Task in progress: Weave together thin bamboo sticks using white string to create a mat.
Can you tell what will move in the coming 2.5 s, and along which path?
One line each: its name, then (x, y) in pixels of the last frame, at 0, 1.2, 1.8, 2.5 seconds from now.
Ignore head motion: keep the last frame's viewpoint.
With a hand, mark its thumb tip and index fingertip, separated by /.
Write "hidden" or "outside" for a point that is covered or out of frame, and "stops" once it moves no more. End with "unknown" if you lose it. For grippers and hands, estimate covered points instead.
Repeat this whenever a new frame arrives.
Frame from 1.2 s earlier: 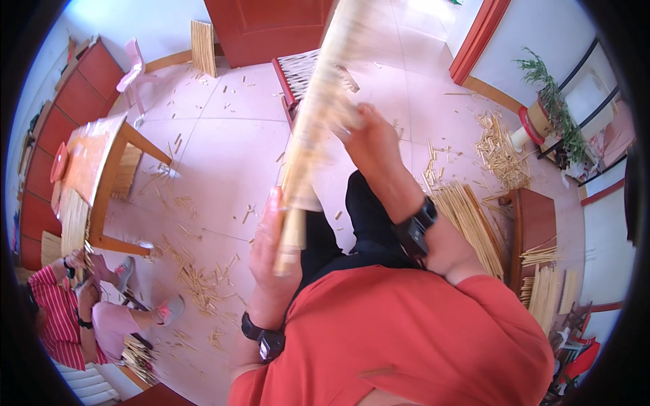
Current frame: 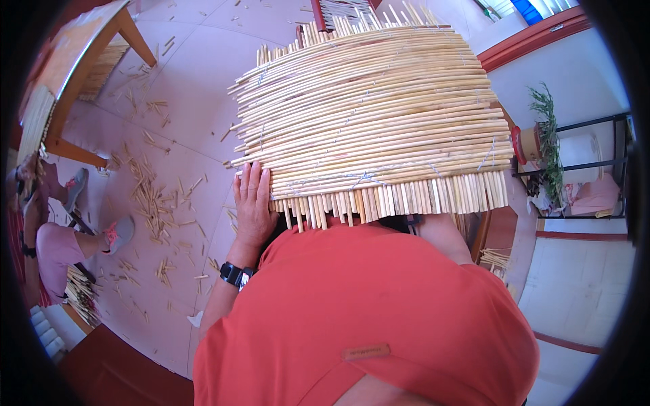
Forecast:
woven bamboo stick mat: (371, 117) (375, 108) (342, 48) (328, 83)
small red-handled cutters: hidden hidden (406, 118) (426, 145)
left hand: (269, 193)/(266, 168) (242, 66)/(225, 48) (234, 101)/(235, 103) (310, 141)/(314, 139)
right hand: (427, 139)/(419, 138) (429, 142)/(422, 139) (421, 117)/(414, 113) (440, 136)/(435, 136)

